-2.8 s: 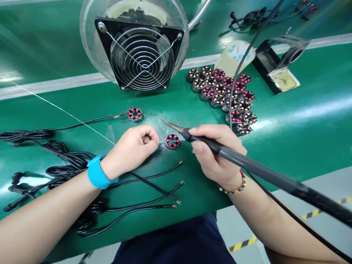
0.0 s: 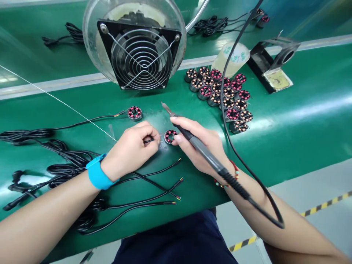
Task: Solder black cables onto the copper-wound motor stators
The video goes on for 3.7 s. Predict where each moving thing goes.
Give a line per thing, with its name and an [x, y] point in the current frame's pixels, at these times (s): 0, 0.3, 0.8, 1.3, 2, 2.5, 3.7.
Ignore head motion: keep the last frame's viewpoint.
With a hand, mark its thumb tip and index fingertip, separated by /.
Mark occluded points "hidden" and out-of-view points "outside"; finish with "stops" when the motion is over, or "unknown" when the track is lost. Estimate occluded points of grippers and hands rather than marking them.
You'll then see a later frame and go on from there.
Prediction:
soldering iron: [201, 149] [244, 148] [240, 151] [240, 151] [239, 154] [207, 151] [183, 142]
bundled black cable: [71, 155] [75, 152] [80, 152] [80, 151] [81, 151] [80, 151] [69, 151]
thin silver solder wire: [62, 102] [70, 104] [79, 109] [81, 109] [81, 110] [81, 110] [65, 112]
right hand: [176, 135]/[168, 122] [197, 134]/[190, 141] [199, 139]/[191, 145] [199, 140]/[191, 145] [199, 142]/[190, 150] [177, 138]/[172, 116] [173, 139]/[162, 123]

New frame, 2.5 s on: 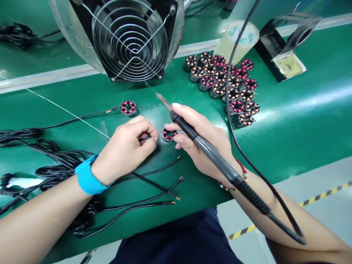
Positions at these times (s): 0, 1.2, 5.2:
soldering iron: [209, 150] [181, 139] hidden
pink-wound motor stator: [169, 134] [168, 136] [17, 8]
thin silver solder wire: [59, 106] [39, 109] hidden
left hand: [153, 137]/[156, 141] [158, 134]/[154, 139] outside
right hand: [174, 135]/[167, 110] [171, 136]/[158, 119] unknown

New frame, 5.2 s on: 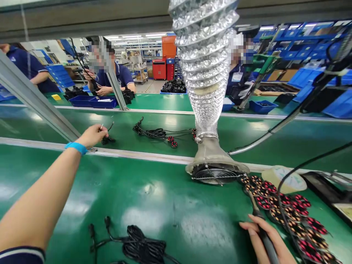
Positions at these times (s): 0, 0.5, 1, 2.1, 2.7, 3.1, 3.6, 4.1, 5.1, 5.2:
soldering iron: hidden outside outside outside outside outside outside [286, 238] [282, 259] outside
pair of bundled black cables: [108, 139] [160, 196] [163, 208] [154, 220] [155, 217] [154, 222] [155, 222] [149, 213] stops
copper-wound motor stator: hidden hidden hidden hidden hidden hidden outside [273, 225] [245, 234] [245, 234]
thin silver solder wire: hidden [134, 179] [134, 179] [134, 179] [134, 179] [134, 179] [164, 199] [176, 210] [176, 186] [178, 181]
left hand: [109, 132]/[108, 136] outside [163, 196]/[167, 196] [162, 224]/[164, 214] [157, 214]/[157, 212] [176, 230]/[177, 221] [201, 263]/outside [221, 226]/[215, 229] [228, 241]/[224, 241] [232, 247]/[227, 250]

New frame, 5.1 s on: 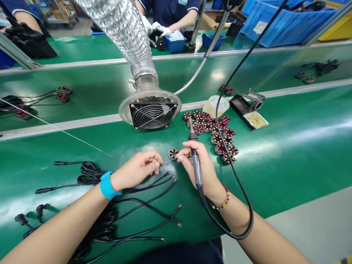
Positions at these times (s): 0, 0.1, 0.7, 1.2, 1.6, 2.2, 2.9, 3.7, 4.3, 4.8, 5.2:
soldering iron: [195, 158] [190, 163] [178, 163] [177, 166] [177, 167] [179, 164] [176, 164] [186, 162] [187, 163] [186, 163] [182, 166]
copper-wound motor stator: [173, 154] [173, 154] [169, 161] [167, 162] [168, 162] [169, 160] stops
thin silver solder wire: [63, 131] [64, 124] [67, 137] stops
left hand: [162, 164]/[163, 165] [165, 167]/[165, 170] [164, 159]/[160, 163] [162, 156]/[158, 161] [165, 157]/[158, 164] [167, 160]/[160, 165] [164, 156]/[156, 163] [160, 165]/[155, 160] [166, 159]/[160, 168] [166, 162]/[161, 175] [167, 162]/[161, 168]
right hand: [178, 156]/[181, 145] [175, 160]/[175, 149] [170, 166]/[164, 150] [168, 169]/[162, 153] [168, 169]/[161, 153] [169, 166]/[164, 149] [169, 165]/[163, 149] [174, 162]/[172, 148] [168, 164]/[174, 147] [167, 164]/[175, 147] [167, 164]/[170, 150]

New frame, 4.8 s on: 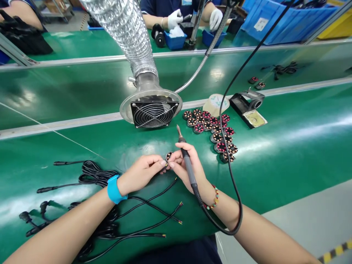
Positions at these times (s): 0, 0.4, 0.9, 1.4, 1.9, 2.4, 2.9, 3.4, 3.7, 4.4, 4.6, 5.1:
soldering iron: [187, 161] [184, 165] [208, 181] [208, 187] [205, 185] [201, 183] [185, 166] [182, 166] [180, 166] [207, 175] [208, 188] [209, 193]
left hand: [168, 161]/[163, 173] [168, 161]/[163, 167] [161, 154]/[160, 159] [160, 154]/[160, 159] [160, 153]/[161, 158] [160, 153]/[161, 157] [160, 153]/[161, 157] [159, 154]/[160, 155] [160, 154]/[160, 158] [160, 157]/[161, 161] stops
right hand: [169, 163]/[176, 146] [169, 163]/[172, 149] [188, 169]/[190, 160] [182, 174]/[186, 169] [181, 174]/[184, 169] [181, 172]/[183, 161] [172, 157]/[170, 143] [171, 158]/[169, 144] [168, 159]/[167, 146] [184, 157]/[181, 143] [187, 172]/[186, 163] [184, 177]/[184, 169]

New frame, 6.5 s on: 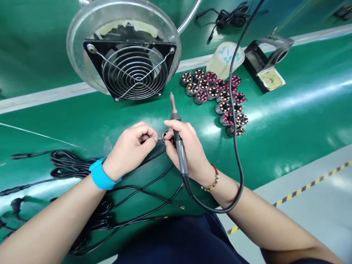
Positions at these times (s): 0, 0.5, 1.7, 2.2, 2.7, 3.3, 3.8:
soldering iron: [180, 147] [181, 149] [231, 191] [227, 187] [191, 156] [178, 143] [177, 147]
pair of bundled black cables: [69, 164] [69, 165] [81, 162] [81, 162] [77, 164] [67, 165] [71, 165]
left hand: [156, 136]/[157, 141] [155, 137]/[157, 140] [158, 142]/[159, 148] [158, 142]/[160, 147] [156, 141]/[159, 146] [154, 140]/[152, 144] [161, 141]/[159, 145]
right hand: [169, 139]/[161, 124] [166, 141]/[160, 124] [193, 169]/[192, 163] [196, 168]/[193, 157] [172, 145]/[164, 134] [167, 142]/[159, 123] [168, 144]/[158, 127]

